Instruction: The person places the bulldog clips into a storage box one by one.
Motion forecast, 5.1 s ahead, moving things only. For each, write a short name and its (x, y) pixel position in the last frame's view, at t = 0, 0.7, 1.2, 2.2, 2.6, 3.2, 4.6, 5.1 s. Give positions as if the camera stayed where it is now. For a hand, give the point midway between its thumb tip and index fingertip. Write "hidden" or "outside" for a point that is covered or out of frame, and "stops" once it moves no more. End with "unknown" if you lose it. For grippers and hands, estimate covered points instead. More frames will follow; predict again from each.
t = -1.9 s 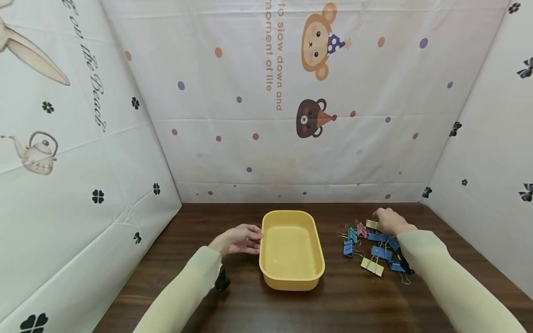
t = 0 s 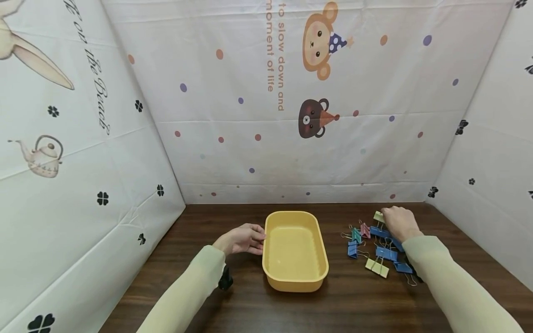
yellow binder clip: (379, 217) (382, 210) (381, 211) (376, 210) (368, 206) (354, 202) (310, 207) (297, 216)
large blue binder clip: (379, 232) (380, 227) (377, 228) (390, 232) stops
right hand: (390, 219) (394, 212) (391, 209) (389, 202) (385, 199) (370, 195) (323, 201) (310, 210)

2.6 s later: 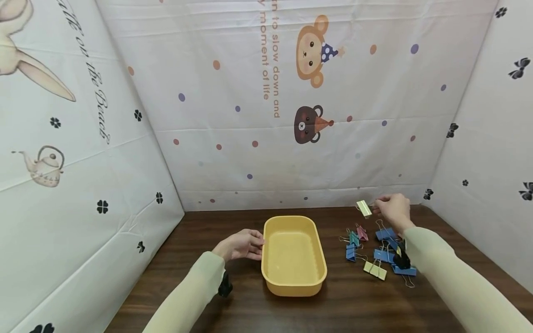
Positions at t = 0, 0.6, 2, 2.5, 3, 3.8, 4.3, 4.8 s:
yellow binder clip: (364, 208) (350, 205) (307, 211) (294, 220) (288, 225) (283, 233) (279, 237) (281, 242)
right hand: (380, 201) (366, 198) (320, 204) (307, 214) (300, 219) (293, 226) (289, 230) (293, 236)

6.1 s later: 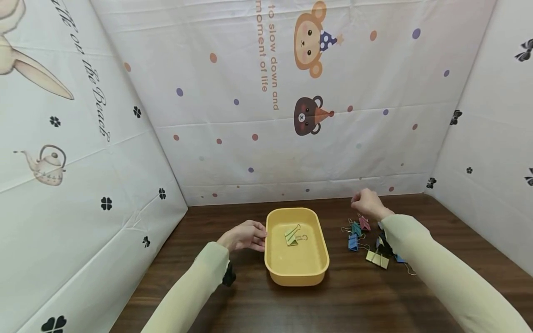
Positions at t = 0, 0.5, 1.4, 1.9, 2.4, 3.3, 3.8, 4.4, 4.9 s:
pink binder clip: (365, 224) (365, 224) (363, 221) (364, 218) (355, 206) (329, 203) (312, 214) (307, 234) (306, 251)
right hand: (355, 206) (365, 223) (366, 225) (368, 221) (357, 211) (328, 206) (309, 217) (304, 235) (307, 223)

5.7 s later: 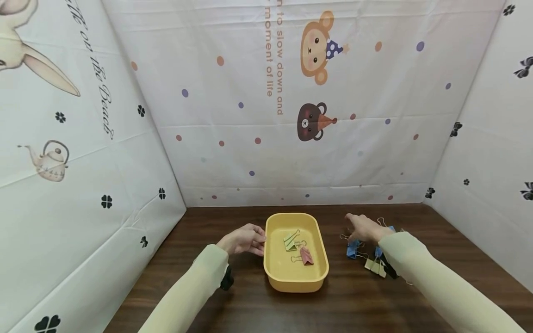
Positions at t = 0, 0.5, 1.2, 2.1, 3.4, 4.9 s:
teal binder clip: (356, 242) (356, 242) (356, 234) (359, 233) (333, 213) (305, 236)
right hand: (350, 232) (354, 235) (354, 235) (356, 232) (328, 216) (303, 217)

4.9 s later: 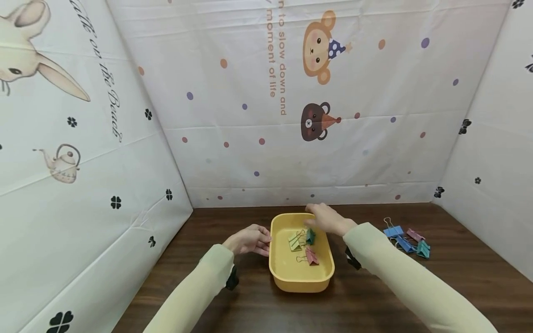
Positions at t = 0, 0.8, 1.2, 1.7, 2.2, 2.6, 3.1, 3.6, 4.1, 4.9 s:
small blue binder clip: (359, 249) (359, 249) (359, 249) (357, 248) (350, 241) (342, 229) (331, 221) (319, 219) (304, 222) (289, 234)
right hand: (307, 217) (352, 228) (359, 247) (359, 246) (352, 239) (344, 227) (335, 221) (318, 218) (303, 220) (287, 233)

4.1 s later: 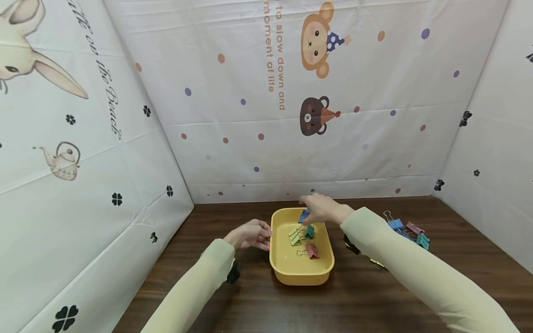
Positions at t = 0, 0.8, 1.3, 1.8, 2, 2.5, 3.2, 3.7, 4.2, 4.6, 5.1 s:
small blue binder clip: (304, 216) (289, 229) (288, 231) (285, 243) stops
large blue binder clip: (395, 224) (395, 224) (395, 224) (395, 224) (395, 224) (395, 224) (395, 224) (389, 229) (388, 227) (379, 217) (360, 206)
right hand: (303, 215) (287, 227) (285, 230) (309, 209) (333, 202) (384, 205) (390, 219) (390, 228) (390, 226) (379, 216) (358, 205)

